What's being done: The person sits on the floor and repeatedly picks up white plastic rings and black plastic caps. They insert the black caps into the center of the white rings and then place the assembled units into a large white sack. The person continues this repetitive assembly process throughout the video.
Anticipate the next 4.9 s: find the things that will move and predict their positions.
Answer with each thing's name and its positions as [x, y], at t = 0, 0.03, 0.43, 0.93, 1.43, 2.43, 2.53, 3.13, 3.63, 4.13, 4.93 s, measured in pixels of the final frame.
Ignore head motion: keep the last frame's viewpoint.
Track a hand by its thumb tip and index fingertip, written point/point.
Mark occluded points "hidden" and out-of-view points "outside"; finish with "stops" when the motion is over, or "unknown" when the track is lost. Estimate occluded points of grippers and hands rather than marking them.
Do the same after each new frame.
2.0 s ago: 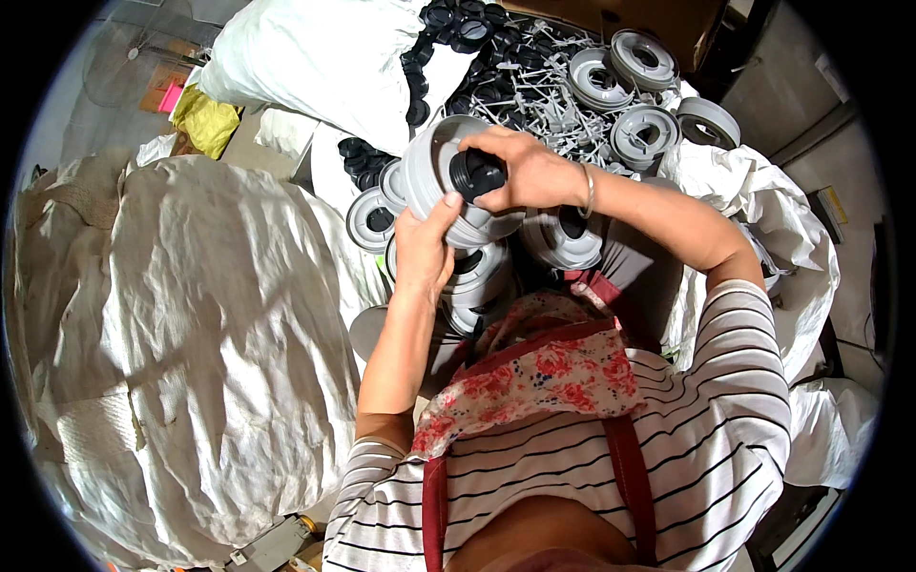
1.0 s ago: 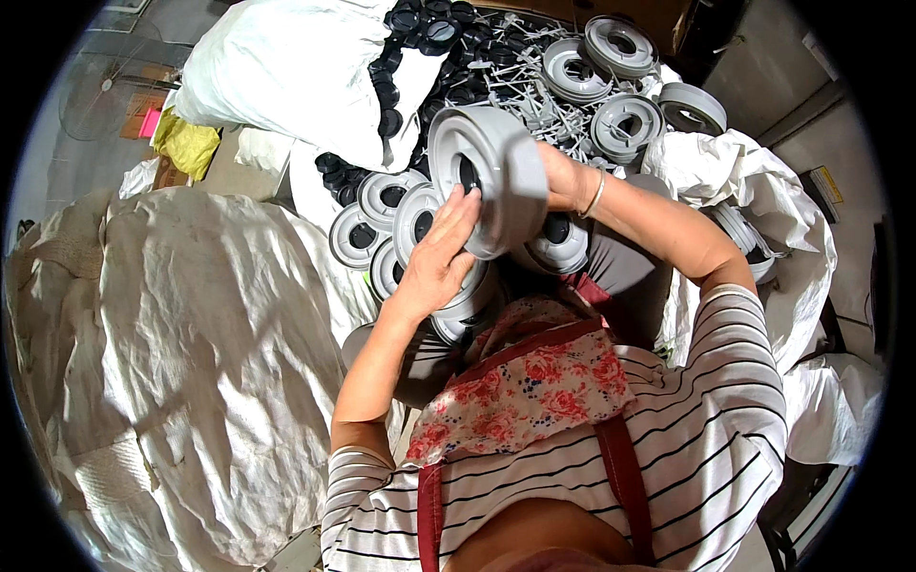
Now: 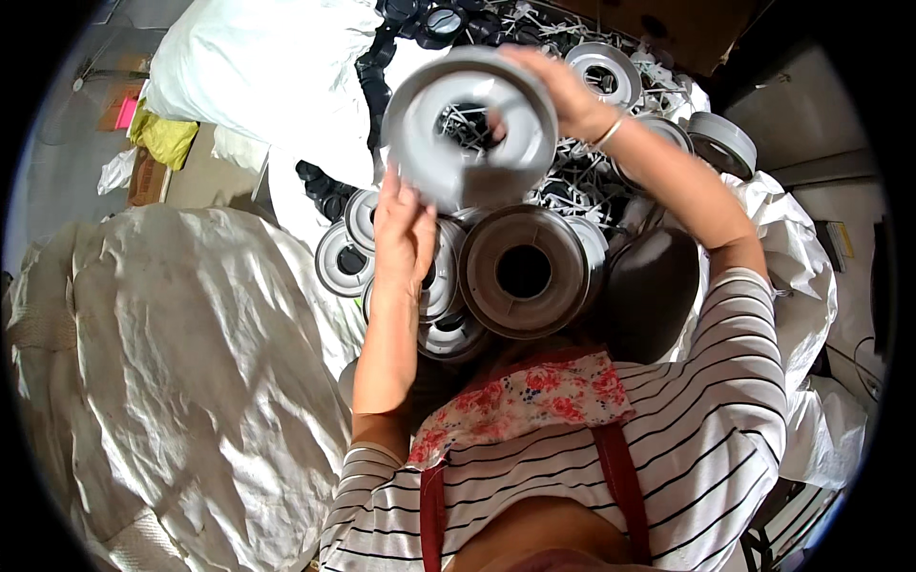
grey plastic ring: [469, 129] [455, 149] [373, 190] [396, 227] [402, 261] [395, 226] [394, 247] [456, 124] stops
black plastic cap: hidden hidden hidden [421, 193] [424, 247] [385, 235] [385, 253] [380, 249] stops
grey plastic ring: [601, 77] [601, 77] [601, 77] [601, 77] [601, 77] [601, 77] [607, 80] [400, 133] [356, 145] [401, 171] [426, 247]
black plastic cap: hidden hidden hidden hidden hidden hidden hidden hidden hidden [417, 161] [447, 242]
left hand: [409, 191]/[412, 158] [398, 189]/[415, 155] [378, 210]/[373, 194] [391, 242]/[389, 201] [405, 299]/[398, 249] [418, 301]/[402, 259] [419, 298]/[397, 261] [386, 122]/[397, 123] [363, 151]/[370, 147] [386, 196]/[393, 166] [433, 304]/[421, 260]
right hand: [506, 46]/[484, 75] [489, 55]/[469, 88] [496, 137]/[498, 133] [422, 227]/[407, 152] [437, 272]/[403, 207] [485, 130]/[488, 116] [544, 102]/[553, 91] [452, 127]/[450, 118] [462, 49]/[446, 23] [433, 195]/[394, 129] [461, 271]/[423, 215]

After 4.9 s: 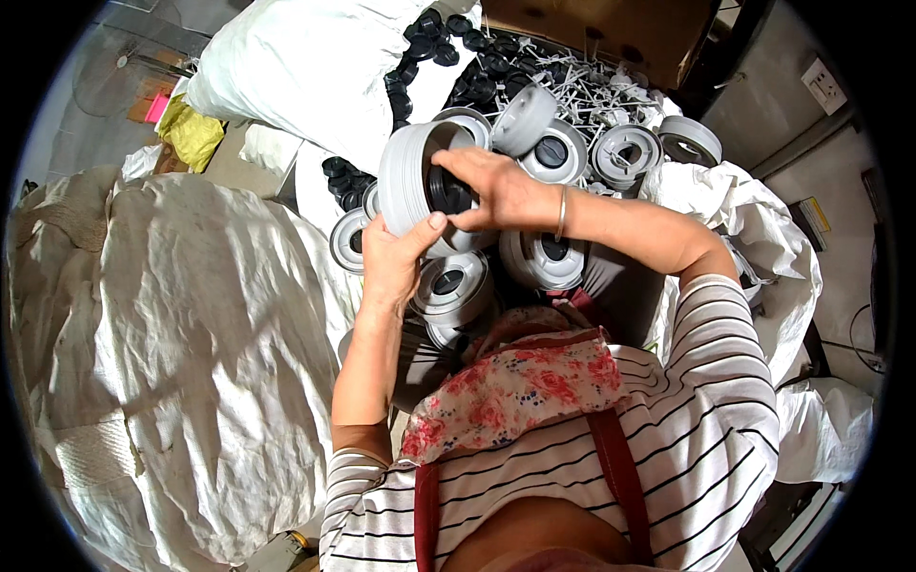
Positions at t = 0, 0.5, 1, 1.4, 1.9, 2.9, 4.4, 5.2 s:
grey plastic ring: [437, 186] [445, 219] [446, 184] [454, 175] [460, 174] [447, 162] stops
black plastic cap: [452, 187] [460, 220] [460, 181] [454, 180] [448, 179] hidden [437, 170] [437, 170]
grey plastic ring: [524, 119] [524, 119] [524, 119] [524, 119] [524, 119] [442, 124] [477, 221] [464, 213]
black plastic cap: hidden hidden hidden hidden hidden [492, 99] [476, 226] [465, 230]
grey plastic ring: [627, 156] [627, 156] [627, 156] [627, 156] [627, 156] [627, 156] [630, 159] [405, 134]
left hand: [439, 217]/[432, 194] [413, 201]/[426, 198] [455, 213]/[450, 193] [464, 257]/[444, 196] [443, 248]/[444, 197] [431, 145]/[430, 141] [480, 269]/[476, 222] [399, 137]/[385, 137]
right hand: [462, 217]/[436, 161] [483, 234]/[450, 211] [461, 206]/[453, 161] [471, 162]/[454, 176] [475, 141]/[479, 151] [490, 87]/[495, 84] [635, 141]/[644, 137] [486, 92]/[499, 92]

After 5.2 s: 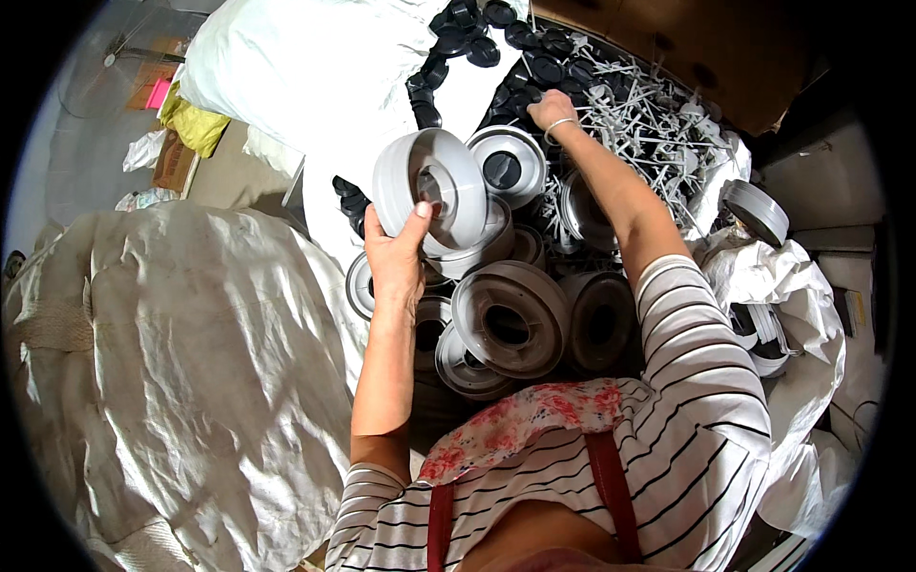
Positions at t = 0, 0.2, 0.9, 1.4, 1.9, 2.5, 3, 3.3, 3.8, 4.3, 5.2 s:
grey plastic ring: [429, 190] [421, 192] [463, 268] [522, 278] [505, 332] stops
black plastic cap: [531, 100] [497, 105] [486, 252] [496, 266] [506, 335] [506, 344] stops
grey plastic ring: [754, 213] [754, 213] [754, 213] [754, 213] [773, 221] [446, 200] [440, 200] [451, 206] [476, 299] [478, 308] [488, 289]
black plastic cap: hidden hidden hidden hidden hidden hidden [525, 83] [463, 174] [490, 243] [496, 258] [501, 254]
left hand: [423, 205]/[402, 193] [411, 197]/[408, 186] [462, 356]/[461, 290] [495, 377]/[509, 348] [483, 355]/[476, 317] [406, 217]/[424, 207] [408, 212]/[421, 200] [431, 246]/[440, 211] [445, 352]/[458, 290] [455, 363]/[457, 310] [458, 339]/[474, 297]
right hand: [524, 105]/[539, 104] [495, 123]/[502, 105] [493, 315]/[464, 246] [556, 267]/[513, 289] [745, 193]/[745, 179] [551, 94]/[561, 71] [523, 108]/[538, 76] [485, 229]/[464, 153] [541, 317]/[478, 291] [518, 342]/[476, 310] [523, 346]/[487, 290]

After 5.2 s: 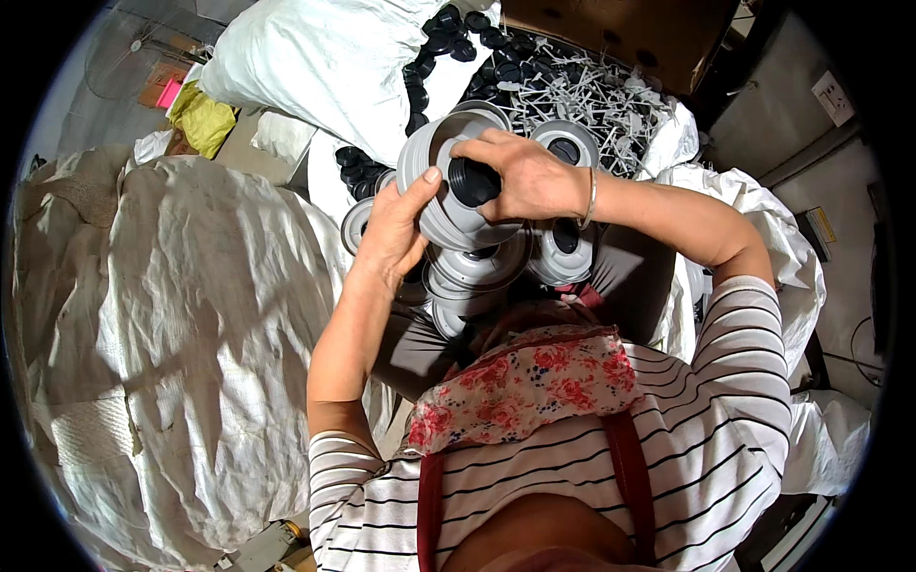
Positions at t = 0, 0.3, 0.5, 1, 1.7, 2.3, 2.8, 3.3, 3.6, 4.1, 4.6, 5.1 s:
grey plastic ring: [461, 180] [462, 174] [462, 171] [453, 170] [480, 165] [459, 125] [524, 138] stops
black plastic cap: [474, 179] [475, 160] [473, 164] [477, 165] [466, 142] [456, 124] [523, 136] stops
white woven sack: [759, 250] [759, 250] [759, 250] [759, 250] [759, 250] [759, 250] [729, 226] [741, 238] stops
bunch of grey plastic pins: hidden hidden hidden hidden hidden hidden hidden hidden hidden [627, 98] [622, 63] [726, 244]
left hand: [435, 170]/[448, 163] [429, 172]/[447, 164] [451, 182]/[451, 162] [484, 223]/[451, 179] [481, 238]/[479, 170] [519, 180]/[511, 126] [503, 206]/[498, 165] [526, 213]/[529, 180] [508, 228]/[513, 199] [518, 235]/[521, 207] [517, 249]/[525, 222] [521, 245]/[525, 221]
right hand: [488, 206]/[457, 152] [478, 193]/[465, 137] [474, 190]/[468, 140] [475, 194]/[471, 135] [508, 148]/[493, 164] [742, 238]/[727, 248] [718, 119]/[721, 133] [642, 113]/[640, 74] [637, 100]/[630, 84] [640, 104]/[628, 83] [645, 71]/[646, 49] [745, 183]/[751, 149]

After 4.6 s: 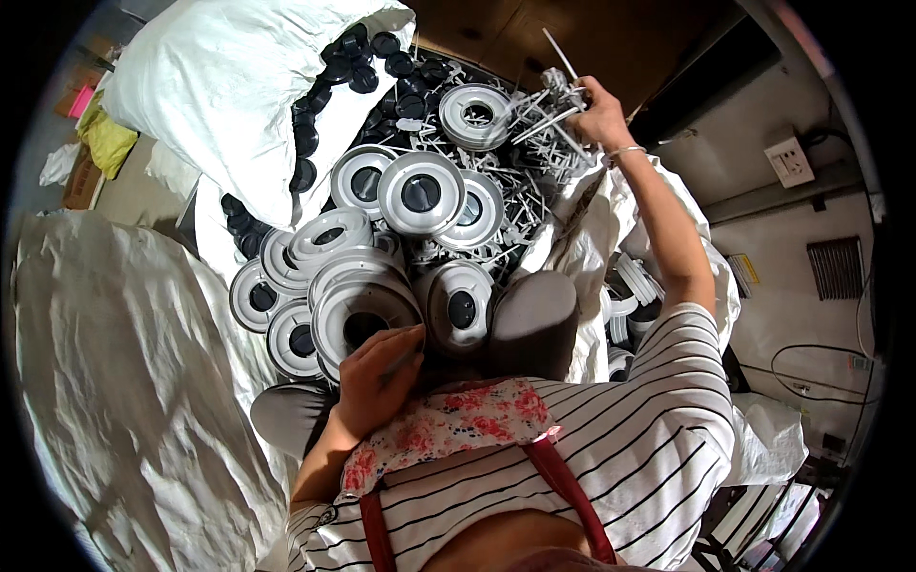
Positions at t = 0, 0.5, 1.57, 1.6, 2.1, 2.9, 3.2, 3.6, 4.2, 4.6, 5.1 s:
grey plastic ring: [475, 116] [475, 116] [430, 86] [419, 86] [275, 199] [243, 296] [235, 317] [254, 294] [242, 318] [231, 337] [247, 297]
bunch of grey plastic pins: [544, 109] [638, 305] hidden hidden hidden hidden hidden hidden hidden hidden hidden
bunch of grey plastic pins: hidden hidden [501, 118] [499, 118] [503, 97] [631, 300] hidden hidden hidden hidden hidden
bunch of grey plastic pins: hidden hidden hidden hidden hidden hidden [528, 154] [540, 160] [545, 122] [633, 192] [662, 349]
left hand: [410, 357]/[417, 331] [414, 353]/[417, 329] [427, 130]/[421, 103] [418, 127]/[407, 106] [268, 231]/[263, 213] [236, 320]/[235, 298] [229, 338]/[225, 321] [243, 320]/[239, 306] [238, 338]/[235, 321] [225, 353]/[225, 335] [240, 309]/[230, 289]
right hand: [569, 118]/[574, 91] [666, 245]/[678, 207] [525, 134]/[502, 107] [523, 134]/[501, 106] [530, 116]/[524, 86] [558, 189]/[559, 147] [521, 209]/[522, 156] [530, 194]/[528, 174] [544, 137]/[547, 128] [656, 201]/[641, 173] [581, 522]/[571, 502]

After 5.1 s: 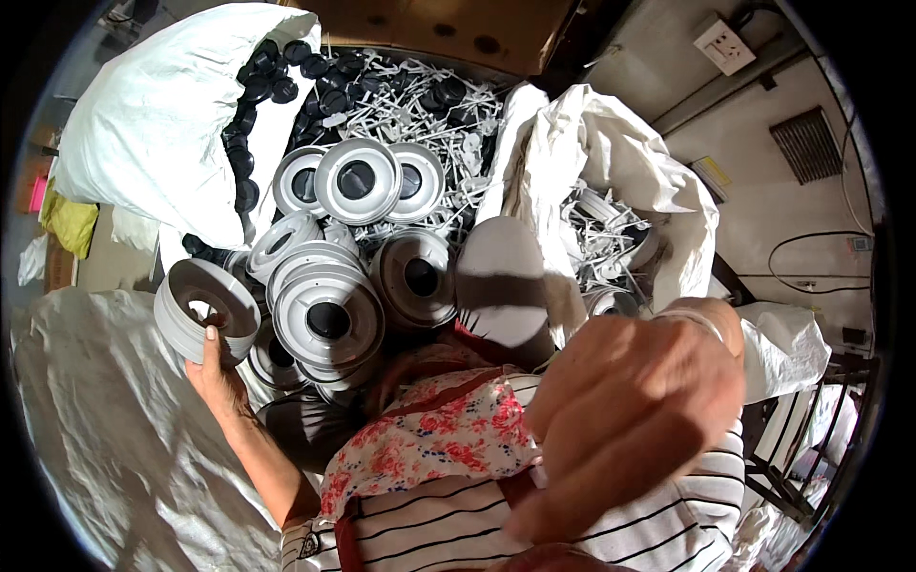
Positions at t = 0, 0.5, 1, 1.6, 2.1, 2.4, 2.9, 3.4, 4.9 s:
grey plastic ring: [208, 312] [215, 284] [227, 289] [209, 298] [199, 341] [200, 333] [197, 338] [212, 309] [208, 333]
bunch of grey plastic pins: hidden hidden [380, 111] [383, 65] [618, 111] [604, 238] hidden hidden hidden
bunch of grey plastic pins: hidden hidden hidden hidden hidden hidden hidden [442, 86] [623, 133]
left hand: [206, 327]/[197, 312] [249, 295]/[217, 294] [261, 299]/[224, 300] [234, 308]/[213, 309] [205, 346]/[190, 339] [205, 340]/[189, 335] [206, 345]/[190, 345] [217, 319]/[205, 323] [216, 352]/[201, 343]
right hand: [559, 470]/[544, 446] [428, 139]/[431, 130] [380, 152]/[368, 110] [391, 72]/[389, 56] [623, 143]/[616, 95] [582, 145]/[591, 122] [453, 92]/[469, 91] [429, 85]/[450, 72] [619, 141]/[620, 122]

